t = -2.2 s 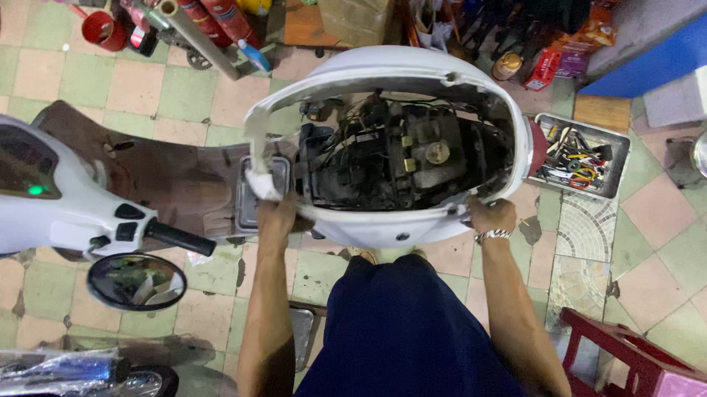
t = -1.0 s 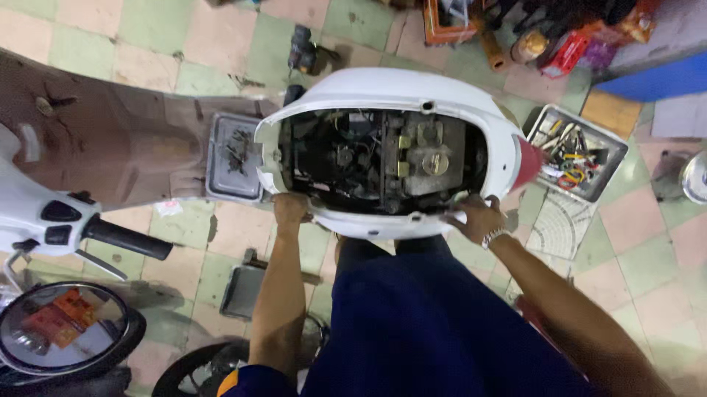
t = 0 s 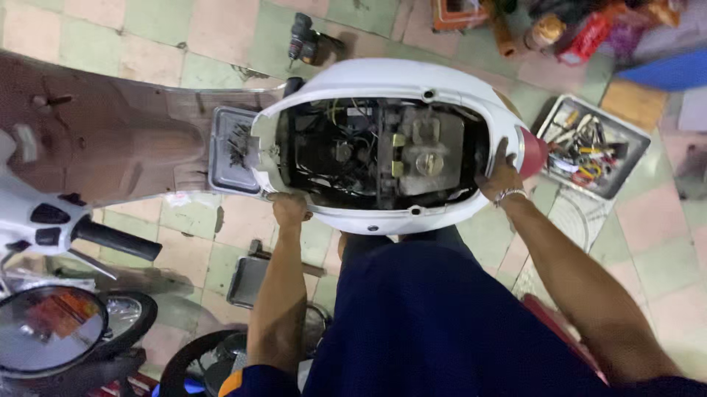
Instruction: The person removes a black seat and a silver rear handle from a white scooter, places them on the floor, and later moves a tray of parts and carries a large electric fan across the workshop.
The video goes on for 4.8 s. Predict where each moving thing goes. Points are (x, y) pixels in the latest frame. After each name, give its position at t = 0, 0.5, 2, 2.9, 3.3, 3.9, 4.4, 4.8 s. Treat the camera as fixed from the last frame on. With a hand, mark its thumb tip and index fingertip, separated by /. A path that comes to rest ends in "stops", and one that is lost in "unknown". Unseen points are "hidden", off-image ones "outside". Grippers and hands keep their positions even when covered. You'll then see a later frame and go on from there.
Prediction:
white scooter rear body shell: (392, 146) (377, 150) hidden hidden hidden hidden hidden hidden
left hand: (305, 195)/(295, 193) (299, 194)/(284, 205) outside/(2, 266) outside outside outside outside outside
right hand: (477, 179)/(511, 140) (455, 169)/(479, 137) outside outside outside outside outside outside

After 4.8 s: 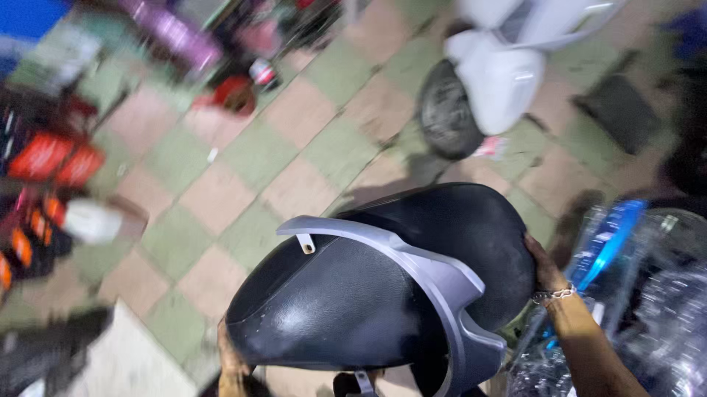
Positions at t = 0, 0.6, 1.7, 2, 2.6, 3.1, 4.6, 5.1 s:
black scooter seat with storage bin: (381, 281) (675, 153) outside outside outside outside outside outside
silver rear grab handle: (442, 292) outside outside outside outside outside outside outside
left hand: (224, 314)/(245, 302) (522, 66)/(536, 77) outside outside outside outside outside outside
right hand: (530, 240)/(509, 239) outside outside outside outside outside outside outside

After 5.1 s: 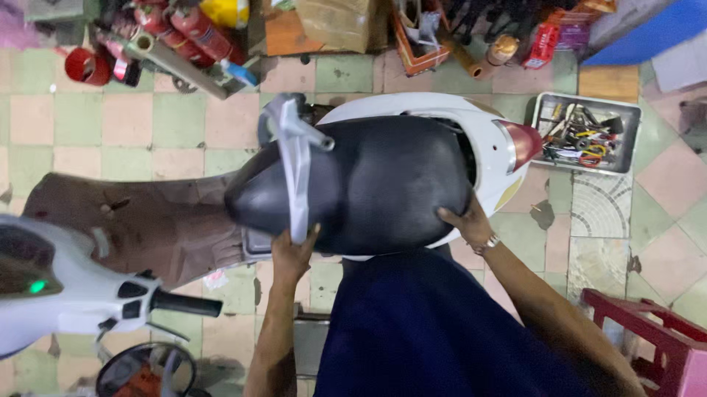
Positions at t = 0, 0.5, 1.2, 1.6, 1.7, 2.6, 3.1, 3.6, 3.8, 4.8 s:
black scooter seat with storage bin: (353, 185) (344, 198) (351, 178) (353, 171) (369, 172) (369, 172) (369, 172) (369, 172) (369, 172) (358, 188)
silver rear grab handle: (294, 160) (309, 156) (294, 148) (437, 138) (450, 142) (584, 180) (637, 289) (536, 223) (521, 226) (507, 244)
left hand: (317, 227)/(301, 237) (319, 221)/(306, 231) (327, 215)/(314, 227) (411, 213)/(393, 214) (422, 214)/(403, 213) (483, 240)/(484, 232) (518, 293)/(530, 273) (502, 253)/(501, 236) (484, 262)/(485, 248) (444, 225)/(452, 191)
right hand: (436, 208)/(455, 178) (428, 227)/(450, 201) (437, 188)/(457, 171) (493, 174)/(479, 159) (530, 181)/(498, 162) (562, 201)/(551, 211) (604, 289)/(595, 303) (523, 236)/(519, 245) (513, 236)/(509, 239) (457, 209)/(450, 199)

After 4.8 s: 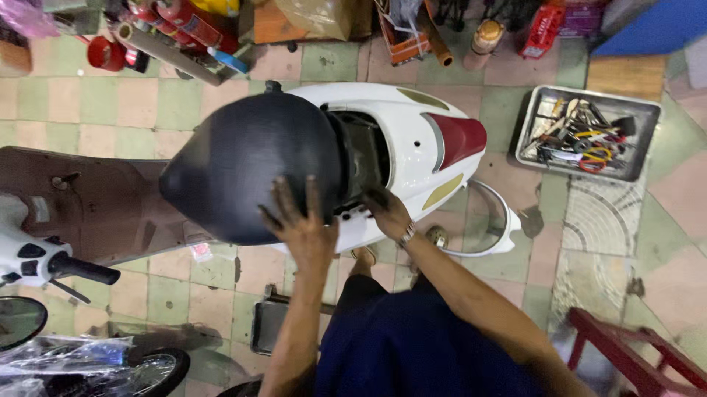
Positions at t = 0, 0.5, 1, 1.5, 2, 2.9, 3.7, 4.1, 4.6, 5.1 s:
white scooter rear body shell: (370, 160) (370, 160) (370, 160) (342, 160) (344, 166) (327, 162) (287, 179) (281, 185) (247, 195) (108, 226)
black scooter seat with storage bin: (256, 168) (168, 153) (91, 183) (76, 202) (76, 202) (76, 202) (76, 202) (76, 202) (76, 202) (69, 202)
left hand: (324, 211)/(308, 174) (187, 223)/(90, 186) (45, 212)/outside (220, 233)/(190, 248) (269, 230)/(261, 231) (263, 223)/(239, 223) (249, 223)/(248, 213) (271, 235)/(261, 223) (240, 228)/(228, 229) (22, 228)/outside
right hand: (366, 198)/(366, 188) (360, 171)/(372, 169) (362, 171)/(376, 175) (396, 161)/(411, 167) (405, 181)/(419, 145) (399, 187)/(410, 158) (361, 200)/(374, 163) (359, 200)/(374, 161) (371, 182)/(374, 166) (375, 159)/(391, 147)

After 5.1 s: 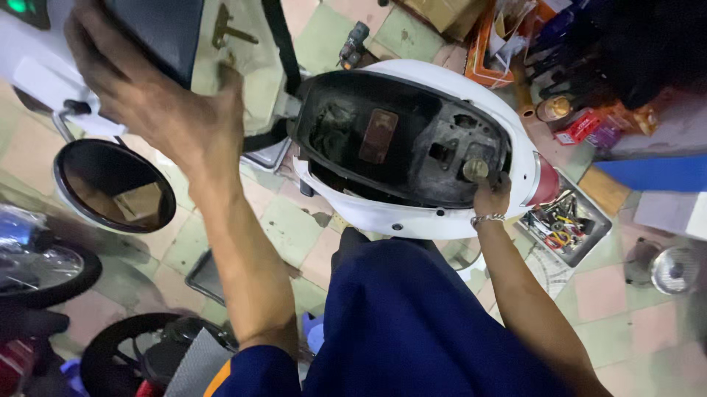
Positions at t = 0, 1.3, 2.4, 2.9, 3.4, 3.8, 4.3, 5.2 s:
white scooter rear body shell: (420, 152) (420, 152) (420, 152) (420, 152) (420, 152) (483, 123) (474, 107) (470, 56)
black scooter seat with storage bin: (215, 61) (410, 136) (319, 282) (303, 246) (289, 238) stops
left hand: (221, 82)/(89, 26) (239, 107)/(261, 99) (208, 276)/(217, 271) (223, 238)/(227, 241) (329, 236)/(323, 236) (371, 202)/(339, 203) (358, 203)/(331, 205) (359, 188)/(332, 184)
right hand: (481, 175)/(494, 170) (565, 168)/(550, 162) (407, 308)/(395, 283) (374, 287)/(373, 274) (377, 295)/(371, 286) (504, 163)/(524, 138) (505, 134)/(508, 116) (509, 131)/(496, 105)

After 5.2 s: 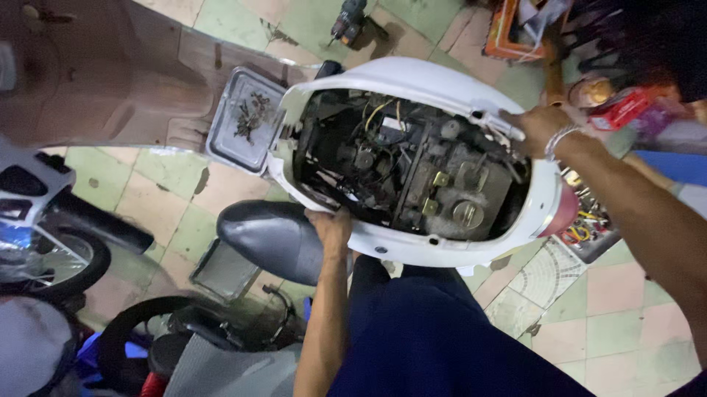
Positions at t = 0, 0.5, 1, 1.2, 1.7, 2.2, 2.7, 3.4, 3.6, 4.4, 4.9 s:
white scooter rear body shell: (418, 163) (406, 172) (409, 177) (406, 182) (396, 172) (404, 168) (408, 164) (408, 163) (411, 165) (420, 168) (413, 178)
left hand: (341, 210)/(312, 204) (325, 221)/(305, 216) (316, 204)/(296, 209) (317, 209)/(297, 208) (305, 196)/(285, 193) (390, 229)/(385, 241) (391, 215)/(383, 231) (434, 230)/(417, 215) (441, 234)/(420, 220) (463, 261)/(445, 251) (449, 266)/(433, 252)
right hand: (516, 153)/(504, 118) (505, 159)/(487, 125) (490, 161)/(477, 134) (476, 149)/(454, 129) (524, 154)/(528, 136) (566, 199)/(553, 198) (566, 200)/(555, 197) (558, 218)/(540, 209) (553, 222)/(535, 214) (561, 238)/(550, 241) (573, 230)/(569, 240)

